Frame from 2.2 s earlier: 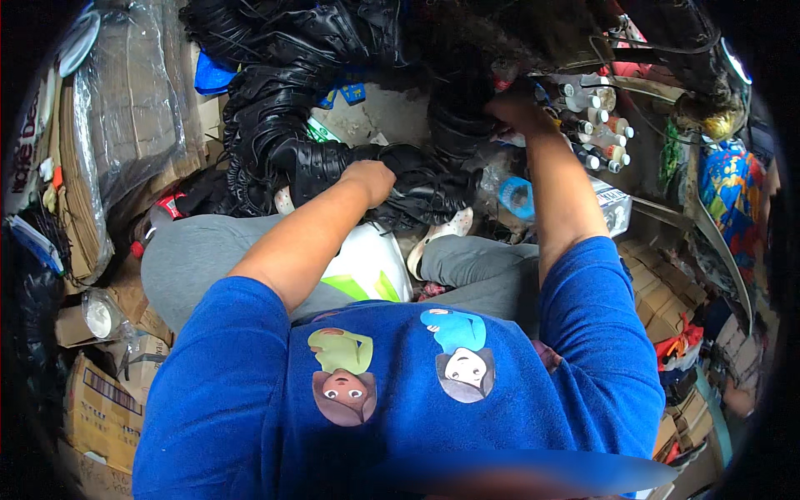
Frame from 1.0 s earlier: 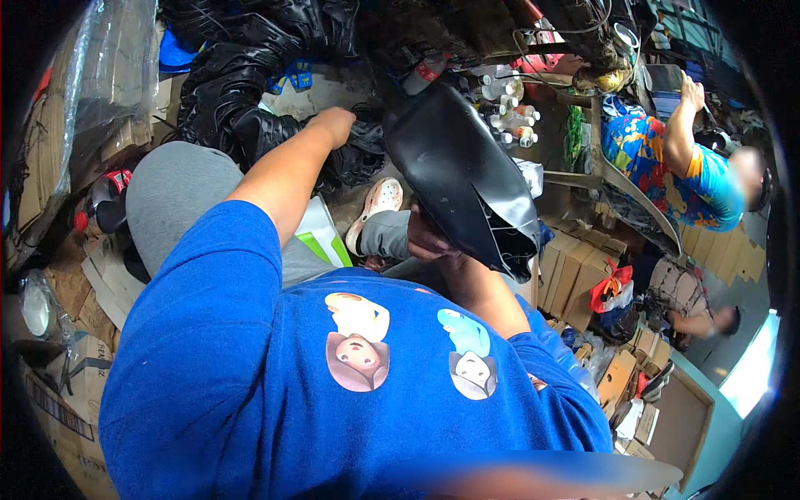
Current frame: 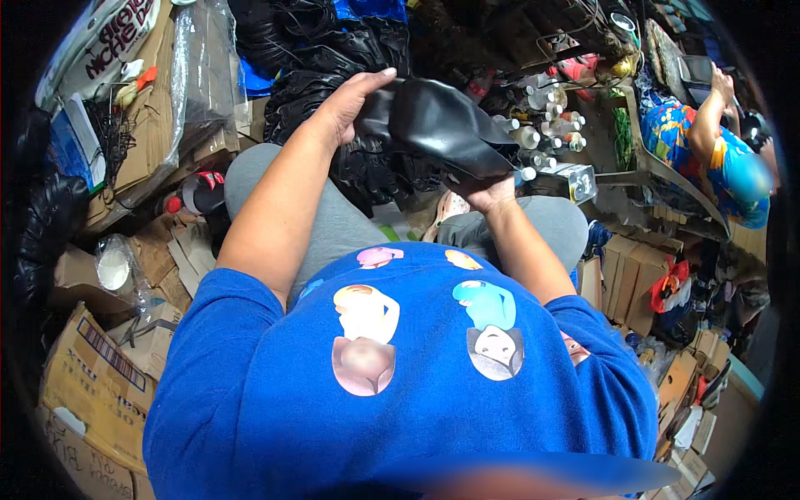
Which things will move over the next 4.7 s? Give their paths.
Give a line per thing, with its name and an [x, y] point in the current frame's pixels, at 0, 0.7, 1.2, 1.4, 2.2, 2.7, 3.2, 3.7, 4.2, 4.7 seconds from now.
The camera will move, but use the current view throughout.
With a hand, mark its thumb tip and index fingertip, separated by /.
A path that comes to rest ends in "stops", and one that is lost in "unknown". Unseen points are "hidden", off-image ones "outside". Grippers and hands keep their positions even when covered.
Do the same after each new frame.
stack of black leather shoe uppers: [438, 125] [425, 120] [439, 82] [412, 92] [342, 129] [350, 127] [428, 48] [306, 56] [315, 106] [459, 103]
small stack of black leather shoe uppers: [221, 226] [221, 226] [221, 226] [221, 226] [242, 225] [209, 276] [215, 228] [293, 129] [289, 172] hidden
left hand: [398, 71]/[400, 83] [362, 77]/[377, 87] [358, 48]/[368, 53] [282, 87]/[283, 79] [253, 263]/[245, 248] [189, 293]/[195, 261] [249, 270]/[231, 229] [327, 226]/[324, 198] [325, 240]/[242, 169] [177, 167]/[152, 120]
right hand: [490, 153]/[466, 141] [516, 131]/[463, 120] [543, 80]/[496, 58] [461, 76]/[437, 61] [344, 143]/[351, 118] [354, 141]/[356, 114] [430, 62]/[437, 38] [313, 150]/[317, 121] [311, 245]/[314, 178] [423, 162]/[432, 114]

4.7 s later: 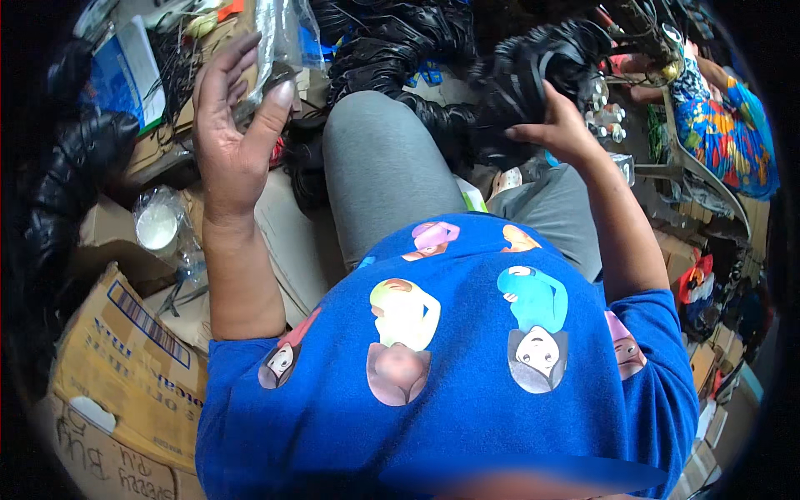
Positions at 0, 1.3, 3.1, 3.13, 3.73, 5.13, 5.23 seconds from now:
stack of black leather shoe uppers: [544, 81] [627, 99] [606, 74] [607, 73] [609, 82] [615, 96] [615, 97]
left hand: [293, 92]/[262, 40] [473, 146]/[477, 138] [367, 95]/[355, 89] [365, 92]/[354, 87] [375, 62]/[369, 49] [464, 51]/[487, 36] [442, 62]/[459, 47]
right hand: [512, 131]/[517, 88] [653, 105]/[646, 94] [634, 76]/[618, 63] [634, 76]/[618, 63] [639, 91]/[625, 80] [646, 111]/[634, 94] [647, 112]/[634, 95]

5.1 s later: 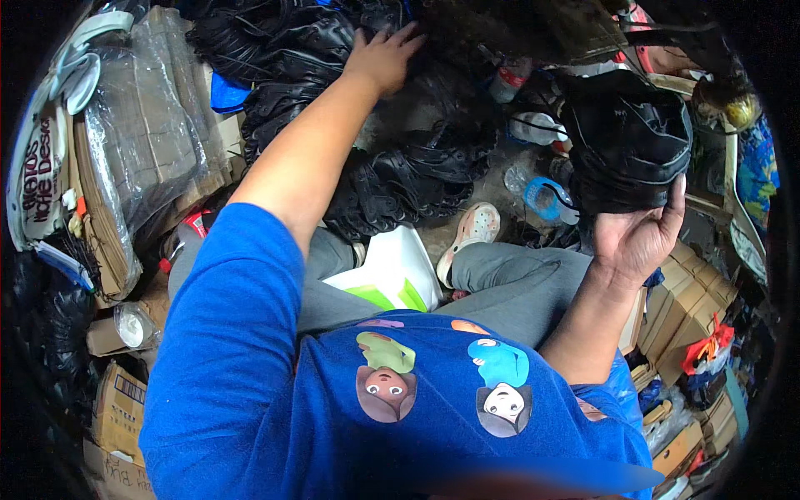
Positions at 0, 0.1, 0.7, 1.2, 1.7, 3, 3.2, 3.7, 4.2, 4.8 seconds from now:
stack of black leather shoe uppers: [628, 140] [626, 143] [576, 128] [428, 144] [411, 152] [413, 145] [414, 145] [421, 159] [437, 148] [429, 141]
left hand: [397, 63]/[427, 34] [374, 81]/[398, 53] unknown
right hand: [680, 182]/[664, 139] [680, 185]/[664, 142] [621, 129]/[593, 102] [434, 153]/[432, 112] [441, 124]/[431, 141] [434, 146]/[434, 123] [430, 160]/[435, 122] [429, 168]/[420, 149] [428, 193]/[421, 159] [422, 175]/[418, 143]

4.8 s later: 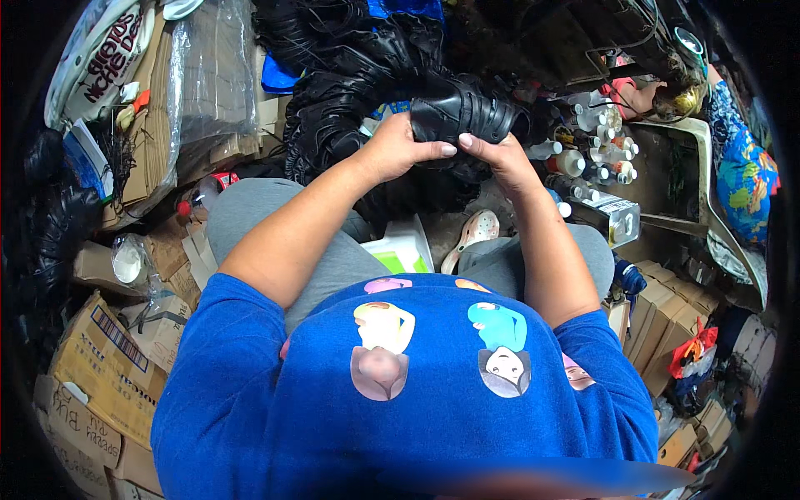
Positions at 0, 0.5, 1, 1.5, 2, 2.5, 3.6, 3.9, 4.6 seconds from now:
stack of black leather shoe uppers: [469, 119] [467, 109] [459, 115] [459, 114] [461, 115] [496, 104] [580, 184] [569, 171] [499, 130]
black tying strap: hidden hidden hidden hidden hidden hidden hidden [454, 108] [441, 126]
left hand: [453, 152]/[453, 128] [452, 144]/[454, 124] [452, 144]/[451, 122] [439, 115]/[441, 103] [446, 105]/[451, 93] [432, 76]/[439, 71] [476, 136]/[471, 134] [448, 122]/[447, 123] [436, 121]/[445, 118]
right hand: [463, 140]/[458, 122] [461, 139]/[461, 121] [459, 139]/[456, 120] [461, 131]/[453, 117] [467, 128]/[458, 108] [486, 113]/[486, 98] [533, 204]/[543, 189] [520, 189]/[530, 173] [450, 129]/[471, 139]

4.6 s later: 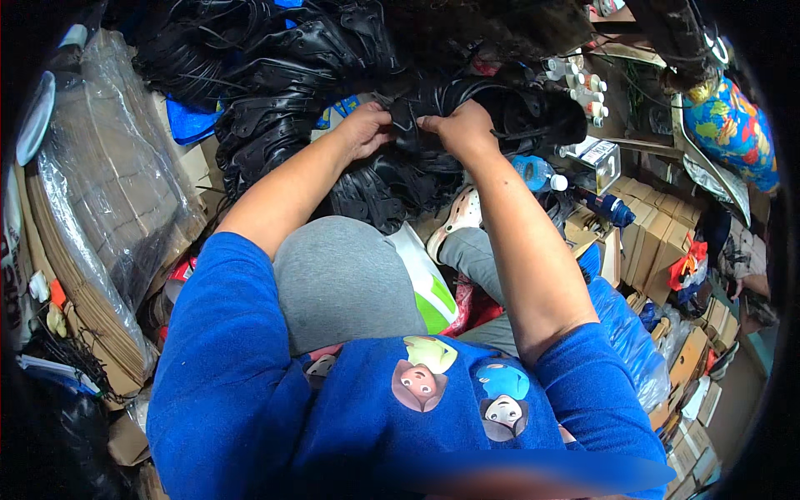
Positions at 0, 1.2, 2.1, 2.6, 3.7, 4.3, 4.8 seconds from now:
stack of black leather shoe uppers: [481, 115] [442, 128] [448, 117] [445, 106] [411, 118] [426, 115] [436, 125]
left hand: [399, 115]/[407, 107] [398, 107]/[419, 119] [428, 109]/[400, 80] [435, 84]/[422, 81] [396, 177]/[397, 151] [392, 179]/[395, 158] [395, 168]/[398, 152]
right hand: [425, 127]/[448, 130] [436, 130]/[430, 119] [423, 123]/[421, 120] [414, 127]/[426, 109] [408, 131]/[411, 105] [434, 118]/[440, 97] [421, 148]/[423, 131]

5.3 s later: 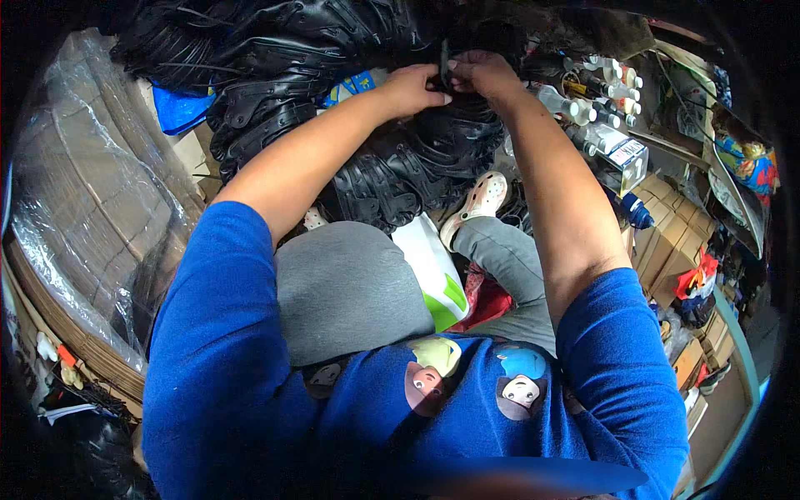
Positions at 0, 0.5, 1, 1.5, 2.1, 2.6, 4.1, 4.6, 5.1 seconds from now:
long strung bundle of black shoe uppers: [265, 106] [265, 106] [265, 106] [265, 106] [334, 37] [321, 52] [306, 147] [327, 140] [338, 150]
black tying strap: [445, 65] [456, 70] [465, 83] [488, 77] [483, 67] [510, 83] [473, 67] [472, 66] [521, 25]
left hand: [445, 98]/[444, 75] [451, 75]/[448, 80] [427, 48]/[443, 35] [435, 55]/[444, 40] [460, 63]/[452, 55] [509, 83]/[499, 68] [456, 79]/[443, 55] [462, 75]/[448, 55] [449, 29]/[447, 34]
right hand: [447, 65]/[448, 65] [472, 81]/[471, 71] [459, 104]/[469, 111] [471, 103]/[485, 115] [468, 85]/[471, 97] [430, 72]/[429, 57] [478, 41]/[468, 51] [498, 39]/[477, 48] [589, 12]/outside

